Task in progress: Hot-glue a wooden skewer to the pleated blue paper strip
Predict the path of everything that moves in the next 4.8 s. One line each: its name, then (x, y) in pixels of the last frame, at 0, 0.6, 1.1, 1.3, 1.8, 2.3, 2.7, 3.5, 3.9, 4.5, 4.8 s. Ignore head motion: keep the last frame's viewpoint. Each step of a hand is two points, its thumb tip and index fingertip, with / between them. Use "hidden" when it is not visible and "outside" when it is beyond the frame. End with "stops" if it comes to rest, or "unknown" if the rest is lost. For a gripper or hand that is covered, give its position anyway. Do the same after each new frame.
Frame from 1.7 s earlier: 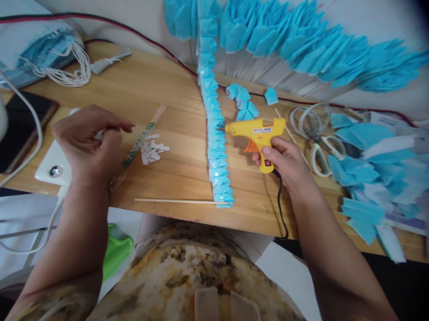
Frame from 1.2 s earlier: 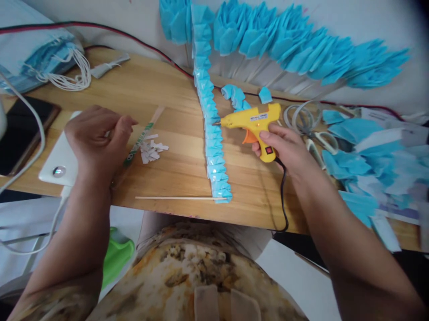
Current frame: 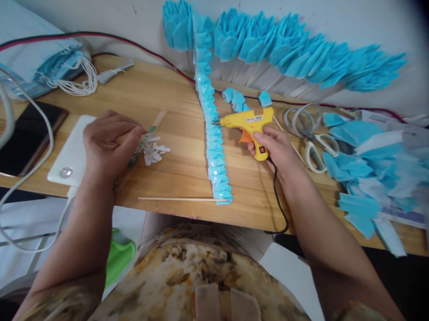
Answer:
left hand: (144, 128)/(148, 136) (135, 137)/(152, 134) (149, 131)/(155, 126) (147, 126)/(152, 136) (128, 124)/(144, 118) (141, 125)/(149, 135) (135, 137)/(145, 133) (140, 125)/(149, 134) (135, 119)/(144, 132) (168, 138)/(181, 125) (163, 133)/(178, 135)

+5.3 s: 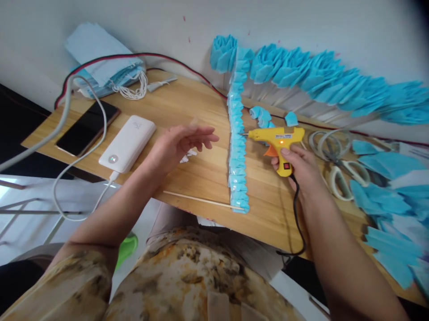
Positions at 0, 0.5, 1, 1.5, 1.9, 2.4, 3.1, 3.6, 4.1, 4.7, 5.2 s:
left hand: (198, 126)/(211, 132) (187, 127)/(198, 129) (186, 132)/(194, 133) (188, 127)/(196, 127) (185, 129)/(191, 130) (184, 118)/(193, 122) (184, 130)/(193, 123) (184, 126)/(195, 123) (176, 111)/(190, 119) (174, 121)/(187, 121) (177, 129)/(188, 117)

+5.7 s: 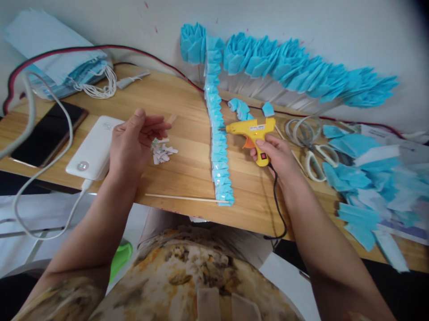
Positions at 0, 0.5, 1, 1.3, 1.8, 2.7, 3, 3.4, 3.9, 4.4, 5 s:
yellow hot glue gun: (255, 131) (255, 128) (252, 129) (253, 130) (310, 111) (326, 105) (324, 107) (329, 105) (328, 104) (279, 120) (263, 122)
folded blue paper scrap: (243, 112) (243, 112) (243, 112) (243, 112) (243, 112) (243, 112) (275, 112) (268, 111) stops
left hand: (143, 109)/(162, 119) (150, 113)/(161, 111) (158, 131)/(161, 126) (164, 136)/(164, 140) unknown
right hand: (252, 139)/(255, 148) (252, 135)/(253, 144) (248, 136)/(249, 144) (252, 134)/(251, 143) (315, 117)/(293, 126) (331, 112)/(306, 121) (329, 113)/(305, 122) (336, 110)/(310, 121) (336, 111)/(308, 122) (281, 126)/(273, 131) (260, 129)/(259, 134)

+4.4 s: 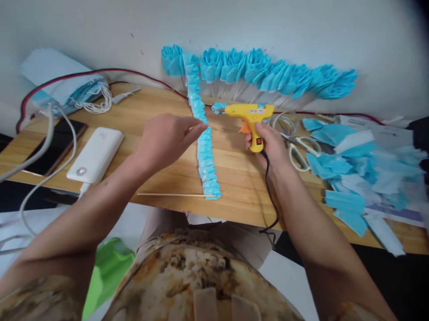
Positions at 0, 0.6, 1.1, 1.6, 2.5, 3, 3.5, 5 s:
yellow hot glue gun: (252, 117) (239, 121) (235, 127) (234, 121) (231, 124) stops
left hand: (205, 126)/(199, 133) (144, 152)/(149, 162) (143, 133)/(143, 146) (136, 138)/(147, 141) (143, 134)/(150, 128) (129, 126)/(146, 141) (135, 126)/(152, 129) (123, 121)/(153, 141)
right hand: (253, 122)/(250, 127) (237, 127)/(239, 132) (232, 133)/(239, 141) (231, 128)/(239, 136) (228, 130)/(235, 139) (228, 131)/(239, 141) (229, 131)/(233, 138) (229, 130)/(236, 138)

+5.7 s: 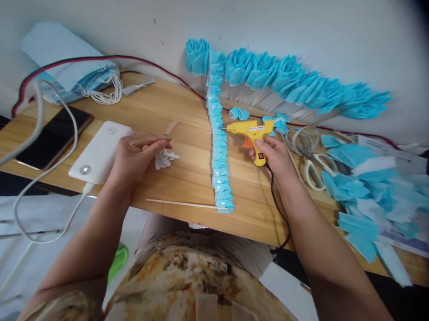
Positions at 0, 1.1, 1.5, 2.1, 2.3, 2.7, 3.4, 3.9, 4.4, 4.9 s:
yellow hot glue gun: (254, 133) (253, 132) (251, 129) (249, 130) (250, 130) (251, 130) (250, 123) (246, 126) (246, 116) (245, 119)
left hand: (170, 139)/(170, 144) (158, 131)/(163, 124) (152, 126)/(160, 141) (155, 130)/(154, 132) (153, 130)/(161, 134) (164, 146)/(174, 142) (197, 181)/(192, 191) (205, 151)/(190, 172) (174, 141)/(181, 160) (180, 144)/(178, 163)
right hand: (251, 138)/(256, 148) (250, 138)/(254, 148) (249, 137)/(254, 150) (248, 138)/(248, 148) (249, 138)/(249, 148) (250, 138)/(250, 148) (244, 131)/(249, 139) (240, 134)/(247, 143) (242, 124)/(247, 134) (240, 125)/(243, 134)

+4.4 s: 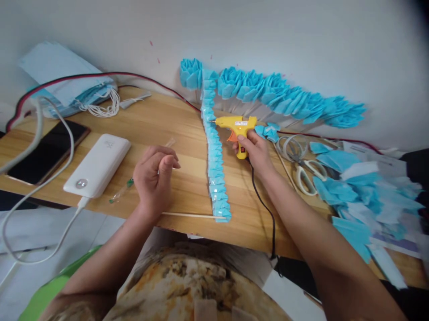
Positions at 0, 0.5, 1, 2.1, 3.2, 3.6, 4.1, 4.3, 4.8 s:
yellow hot glue gun: (239, 128) (238, 130) (237, 126) (236, 119) (230, 121) stops
left hand: (170, 155)/(178, 171) (176, 157)/(175, 175) (99, 135)/(131, 180) (123, 135)/(136, 159) (138, 135)/(146, 137) (132, 142)/(146, 134) (137, 145)/(149, 134) (138, 138)/(148, 135) (140, 146)/(152, 136)
right hand: (235, 135)/(241, 144) (234, 136)/(237, 144) (234, 137)/(232, 138) (231, 131)/(231, 132) (227, 132)/(227, 134) stops

